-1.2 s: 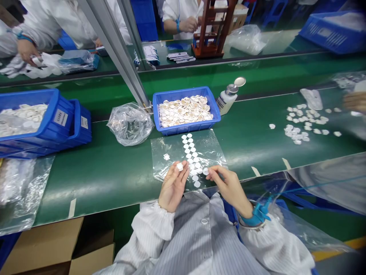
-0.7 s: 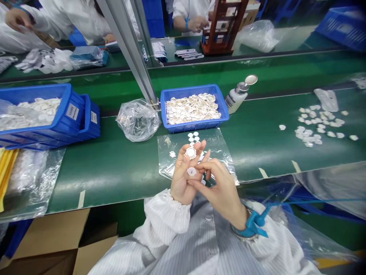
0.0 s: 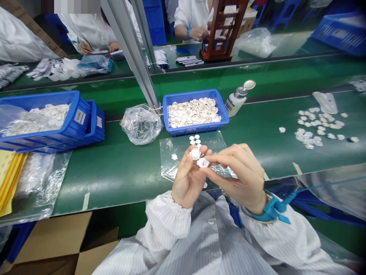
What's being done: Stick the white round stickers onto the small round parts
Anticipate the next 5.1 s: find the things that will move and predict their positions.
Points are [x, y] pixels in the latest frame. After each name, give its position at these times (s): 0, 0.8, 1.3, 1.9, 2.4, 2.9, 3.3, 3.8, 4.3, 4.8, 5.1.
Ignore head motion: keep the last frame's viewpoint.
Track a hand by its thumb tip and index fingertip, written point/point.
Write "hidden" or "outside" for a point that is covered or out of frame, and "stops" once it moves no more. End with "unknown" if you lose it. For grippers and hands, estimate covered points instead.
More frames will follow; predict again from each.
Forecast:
small round white part: [195, 154] [206, 165] [202, 165] [201, 166] [202, 166] [212, 159] [266, 142] hidden hidden hidden hidden
white round sticker: [203, 163] [208, 166] [203, 166] [204, 166] [203, 166] [212, 159] hidden hidden hidden hidden hidden
small round white part: [174, 157] [174, 157] [174, 157] [174, 157] [174, 157] [174, 157] [174, 157] [174, 157] [174, 157] [178, 157] [189, 161]
left hand: [190, 150]/[194, 148] [204, 171]/[203, 158] [199, 168]/[198, 157] [199, 169]/[198, 157] [199, 169]/[199, 157] [210, 172]/[210, 155] [207, 162]/[208, 154] [136, 156]/[140, 155] [170, 156]/[170, 152] [180, 155]/[181, 161] [190, 159]/[194, 166]
right hand: [203, 167]/[208, 163] [206, 170]/[210, 168] [202, 169]/[206, 164] [203, 172]/[207, 164] [213, 177]/[212, 147] [207, 162]/[203, 156] [263, 138]/[260, 140] unknown

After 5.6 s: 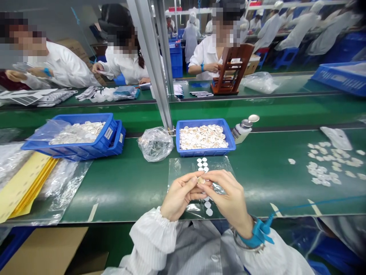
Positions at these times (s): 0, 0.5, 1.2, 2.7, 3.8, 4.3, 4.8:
small round white part: [201, 180] [202, 183] [205, 188] [206, 197] [208, 192] [192, 181] [198, 199]
left hand: [200, 177]/[206, 173] [201, 182]/[207, 174] [207, 189]/[209, 179] [211, 202]/[210, 190] [208, 191]/[211, 186] [190, 180]/[192, 176] [197, 195]/[197, 194]
right hand: [202, 183]/[202, 182] [203, 188]/[204, 182] [211, 191]/[210, 187] [211, 194]/[213, 197] [219, 199]/[220, 206] [296, 229]/[297, 235] [210, 211]/[212, 212]

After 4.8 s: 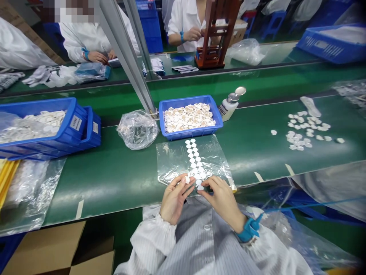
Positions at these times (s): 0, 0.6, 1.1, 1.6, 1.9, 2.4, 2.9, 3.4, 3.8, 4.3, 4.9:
small round white part: [188, 180] [187, 176] [181, 156] [165, 150] [176, 155] [176, 153] [167, 153] [157, 159] [112, 163] [107, 166] [163, 167]
white round sticker: [200, 188] [202, 187] [185, 187] [184, 194] [189, 187] [187, 193] [187, 189] [182, 190] [164, 169] [148, 154] [148, 154]
left hand: [186, 177]/[186, 175] [185, 173]/[186, 170] [173, 154]/[176, 151] [159, 148]/[163, 144] [172, 154]/[175, 150] [168, 150]/[173, 147] [141, 145]/[163, 133] [139, 147]/[155, 146] [111, 165]/[108, 161] [106, 169]/[101, 165] [160, 167]/[160, 164]
right hand: [200, 189]/[202, 189] [205, 185]/[203, 190] [185, 190]/[185, 182] [184, 199]/[186, 189] [189, 189]/[192, 183] [184, 199]/[189, 189] [188, 197]/[188, 183] [182, 196]/[182, 189] [163, 172]/[164, 168] [157, 156]/[158, 152] [202, 176]/[203, 179]

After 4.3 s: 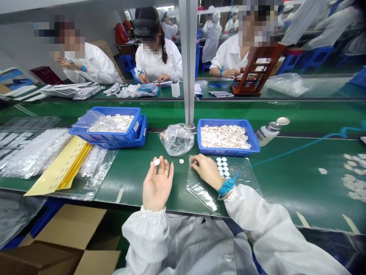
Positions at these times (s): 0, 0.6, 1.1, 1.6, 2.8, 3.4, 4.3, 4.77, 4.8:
small round white part: [157, 162] [198, 175] [218, 190] [218, 183] [216, 160] [205, 154] [208, 159] [234, 177] [235, 177]
white round sticker: [228, 202] [228, 202] [228, 201] [226, 203] [222, 189] [225, 188] [226, 193] [239, 179] [239, 179]
left hand: [154, 164]/[155, 159] [195, 175]/[196, 171] [215, 188]/[216, 185] [214, 182]/[216, 179] [204, 155]/[211, 153] [196, 152]/[203, 147] [201, 153]/[205, 151] [232, 178]/[231, 168] [233, 180]/[232, 169]
right hand: [191, 164]/[191, 161] [233, 196]/[234, 199] [229, 203]/[231, 202] [228, 201]/[227, 206] [223, 194]/[224, 189] [224, 197]/[227, 182] [226, 199]/[228, 191] [239, 183]/[240, 174] [239, 183]/[239, 174]

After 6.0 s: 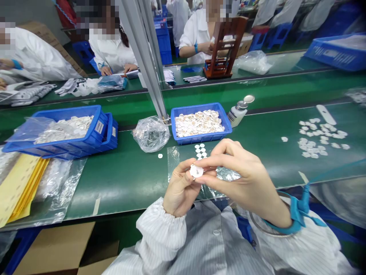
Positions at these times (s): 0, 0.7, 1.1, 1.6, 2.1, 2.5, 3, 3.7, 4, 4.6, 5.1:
small round white part: [196, 172] [202, 169] [202, 171] [198, 170] [202, 174] [202, 179] [240, 155] [281, 150] [295, 148] stops
white round sticker: [197, 172] [203, 168] [203, 170] [198, 170] [202, 174] [202, 179] [240, 154] [281, 150] [295, 148] stops
left hand: [192, 173]/[192, 163] [189, 170]/[190, 163] [190, 173]/[190, 162] [189, 171]/[191, 159] [200, 179]/[200, 166] [199, 185]/[202, 174] [214, 161]/[204, 144] [183, 154]/[181, 159] [179, 130]/[182, 132] [194, 126]/[192, 124] [205, 152]/[204, 147]
right hand: [198, 172]/[195, 168] [190, 170]/[189, 164] [193, 171]/[189, 164] [198, 176]/[192, 166] [196, 178]/[193, 164] [196, 181]/[196, 173] [233, 155]/[232, 153] [291, 138]/[291, 143] [259, 149]/[259, 148] [248, 151]/[248, 149] [204, 161]/[204, 153]

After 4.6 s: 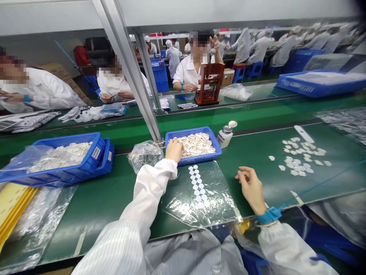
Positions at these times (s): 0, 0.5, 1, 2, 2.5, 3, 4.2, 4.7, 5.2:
small round white part: hidden [195, 179] [193, 194] [182, 203] [190, 199] [190, 205] [195, 209] [197, 211] [182, 198]
left hand: [187, 148]/[186, 147] [195, 176]/[195, 171] [191, 192]/[195, 185] [195, 201]/[199, 185] [192, 201]/[194, 192] [197, 213]/[195, 196] [199, 217]/[202, 201] [202, 219]/[203, 204] [186, 199]/[185, 194]
right hand: [239, 171]/[240, 169] [195, 186]/[195, 177] [192, 197]/[192, 194] [186, 206]/[179, 204] [194, 195]/[184, 192] [197, 205]/[194, 206] [201, 206]/[200, 210] [202, 204]/[204, 212] [261, 205]/[263, 205]

